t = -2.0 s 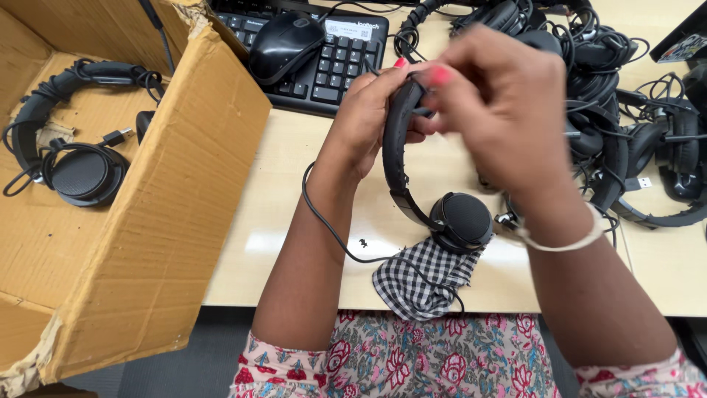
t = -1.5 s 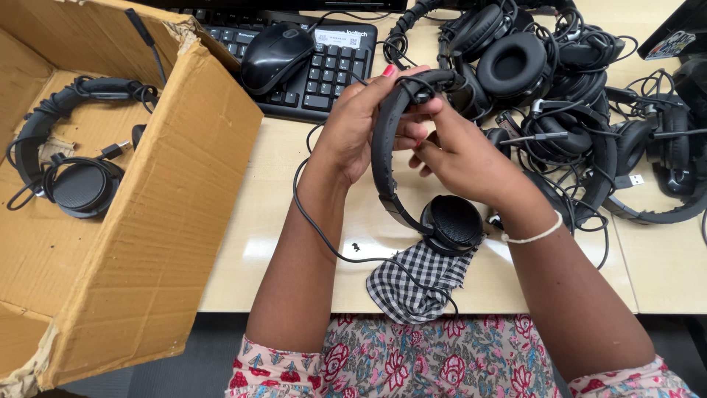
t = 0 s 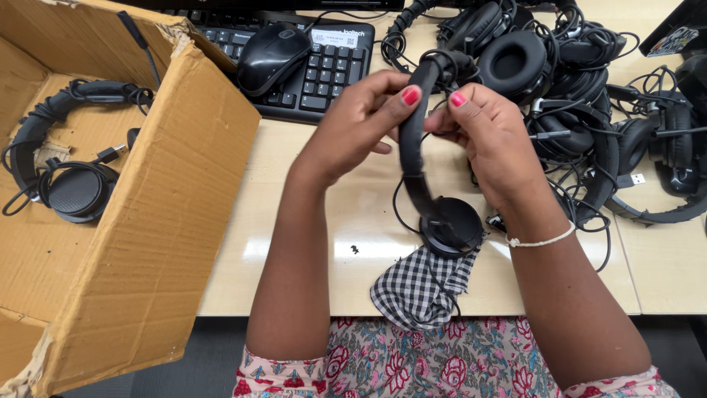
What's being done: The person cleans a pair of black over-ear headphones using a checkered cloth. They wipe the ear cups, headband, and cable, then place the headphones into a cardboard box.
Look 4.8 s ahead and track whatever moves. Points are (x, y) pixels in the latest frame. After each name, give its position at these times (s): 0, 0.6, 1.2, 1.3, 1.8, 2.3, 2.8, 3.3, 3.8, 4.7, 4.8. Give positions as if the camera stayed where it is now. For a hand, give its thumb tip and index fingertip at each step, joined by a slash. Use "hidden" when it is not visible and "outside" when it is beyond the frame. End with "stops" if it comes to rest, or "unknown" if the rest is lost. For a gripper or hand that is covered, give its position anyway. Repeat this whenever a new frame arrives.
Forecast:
black over-ear headphones with cable: (418, 149) (411, 143) (412, 143) (411, 143) (404, 131) (412, 145) (408, 141) (406, 138) (403, 123) (414, 147) (416, 152)
black and white checkered cloth: (420, 287) (420, 287) (420, 287) (420, 287) (420, 287) (420, 287) (420, 287) (420, 287) (435, 320) (423, 348) (423, 348)
left hand: (408, 91)/(414, 90) (395, 79)/(403, 101) (384, 82)/(394, 50) (388, 85)/(403, 54) (383, 61)/(397, 65) (377, 58)/(397, 62) (361, 56)/(394, 44) (352, 47)/(378, 14) (317, 44)/(342, 17) (368, 70)/(394, 64) (371, 79)/(404, 68)
right hand: (458, 95)/(447, 113) (455, 195)/(454, 180) (468, 217)/(447, 214) (448, 224)/(423, 224) (389, 202)/(367, 149) (427, 196)/(403, 179) (433, 154)/(425, 169) (438, 168)/(439, 155) (571, 148)/(554, 149) (574, 15)/(553, 41) outside/(536, 23)

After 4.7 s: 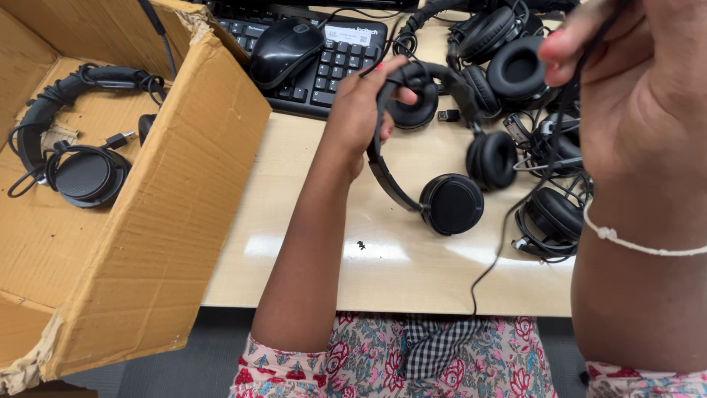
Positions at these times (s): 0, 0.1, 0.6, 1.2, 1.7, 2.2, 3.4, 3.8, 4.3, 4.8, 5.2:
black over-ear headphones with cable: (425, 144) (427, 149) (423, 154) (425, 149) (418, 148) (422, 144) (423, 101) (417, 102) (407, 105) (420, 116) (418, 123)
left hand: (383, 66)/(408, 61) (386, 75)/(418, 65) (386, 84)/(419, 74) (388, 82)/(402, 65) (367, 48)/(396, 65) (402, 66)/(408, 71) (358, 56)/(376, 23) (274, 30)/(311, 15) (328, 34)/(345, 12) (368, 45)/(382, 30) (392, 53)/(404, 39)
right hand: (591, 19)/(567, 44) (571, 1)/(552, 25) (486, 39)/(484, 16) (417, 158)/(432, 108) (440, 184)/(447, 182) (528, 178)/(510, 182) (566, 135)/(560, 114) (538, 161)/(529, 151) outside (537, 249)/(515, 195) (414, 169)/(431, 113)

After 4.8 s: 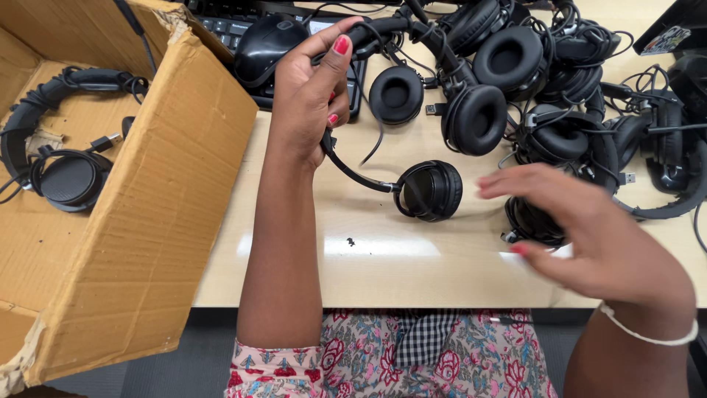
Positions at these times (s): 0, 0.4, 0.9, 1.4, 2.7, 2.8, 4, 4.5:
black over-ear headphones with cable: (403, 111) (402, 118) (396, 124) (402, 119) (409, 114) (411, 112) (407, 115) (406, 116)
left hand: (346, 39)/(362, 24) (371, 47)/(386, 32) (344, 61)/(363, 27) (367, 55)/(363, 41) (366, 85)/(375, 50) (369, 86)/(374, 55) (386, 92)/(395, 77) (368, 86)/(366, 88)
right hand: (522, 243)/(500, 188) (398, 165)/(413, 108) (439, 142)/(417, 138) (402, 218)/(405, 211) (404, 147)/(408, 140) (405, 145)/(408, 138) (393, 153)/(403, 147) (391, 155)/(402, 148)

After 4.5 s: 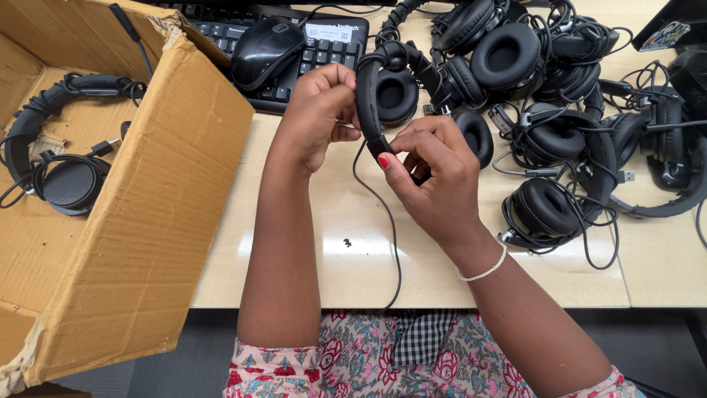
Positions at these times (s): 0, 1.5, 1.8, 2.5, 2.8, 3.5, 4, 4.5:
black over-ear headphones with cable: (398, 116) (402, 128) (401, 129) (406, 127) (399, 130) (395, 138) (382, 124) (382, 110)
left hand: (360, 87)/(358, 89) (373, 91)/(363, 51) (373, 94)/(363, 48) (385, 87)/(380, 39) (363, 81)/(360, 39) (361, 72)/(362, 26) (318, 57)/(318, 24) (328, 56)/(314, 12)
right hand: (383, 156)/(394, 148) (394, 168)/(371, 156) (395, 171)/(363, 157) (398, 143)/(386, 138) (405, 143)/(403, 140) (403, 179)/(411, 174) (436, 146)/(434, 161) (430, 198)/(433, 220)

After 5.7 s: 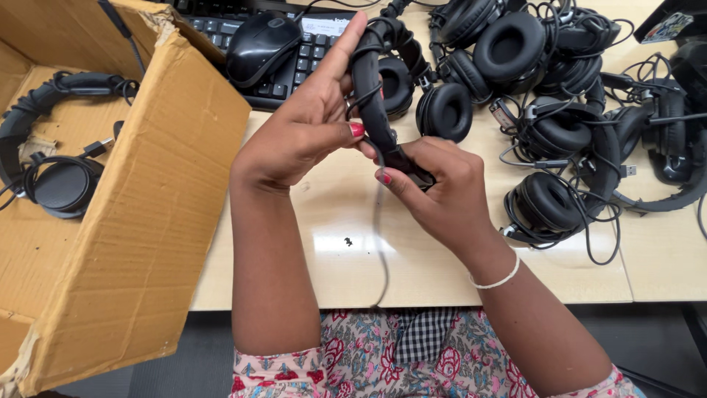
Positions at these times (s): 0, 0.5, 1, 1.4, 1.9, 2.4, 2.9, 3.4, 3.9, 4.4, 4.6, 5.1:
black over-ear headphones with cable: (398, 108) (390, 112) (392, 109) (396, 108) (404, 119) (405, 126) (405, 131) (403, 127) (390, 105) (394, 104) (398, 104) (413, 101)
left hand: (375, 135)/(359, 13) (389, 96)/(361, 70) (384, 80)/(365, 59) (336, 67)/(344, 75) (388, 62)/(402, 82) (355, 34)/(412, 47) (355, 35)/(421, 45) (343, 34)/(403, 38) (321, 30)/(367, 42) (334, 40)/(359, 86) (342, 43)/(359, 84) (410, 131)/(397, 88)
right hand: (378, 171)/(393, 151) (384, 172)/(391, 160) (382, 166)/(384, 149) (383, 164)/(392, 118) (427, 131)/(408, 97) (414, 165)/(429, 75) (413, 170)/(412, 132) (426, 178)/(424, 167) (478, 184)/(473, 191) (475, 245)/(473, 262) (424, 278)/(402, 290) (382, 264)/(336, 251)

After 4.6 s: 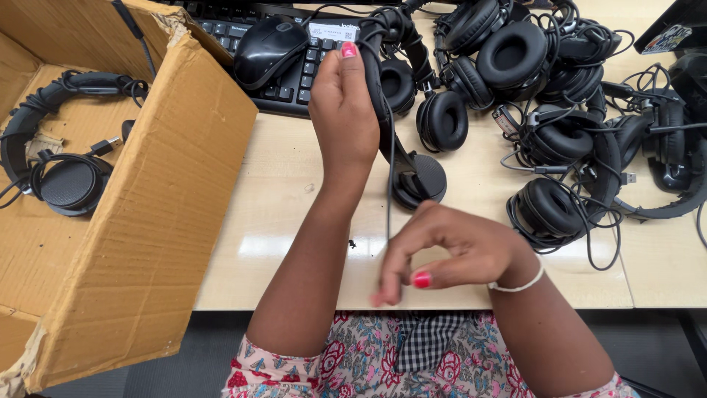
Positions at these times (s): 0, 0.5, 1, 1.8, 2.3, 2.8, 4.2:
black over-ear headphones with cable: (402, 108) (416, 106) (414, 105) (418, 104) (411, 109) (419, 109) (412, 113)
left hand: (348, 48)/(364, 88) (413, 135)/(402, 93) (401, 142)/(416, 78) (375, 91)/(368, 95) (400, 103)/(396, 98) (413, 128)/(405, 97) (402, 131)/(393, 137)
right hand: (426, 280)/(404, 292) (384, 266)/(339, 252) (402, 175)/(422, 151) (412, 149)/(429, 122) (408, 157)/(422, 133) (414, 150)/(432, 130) (412, 156)/(423, 134)

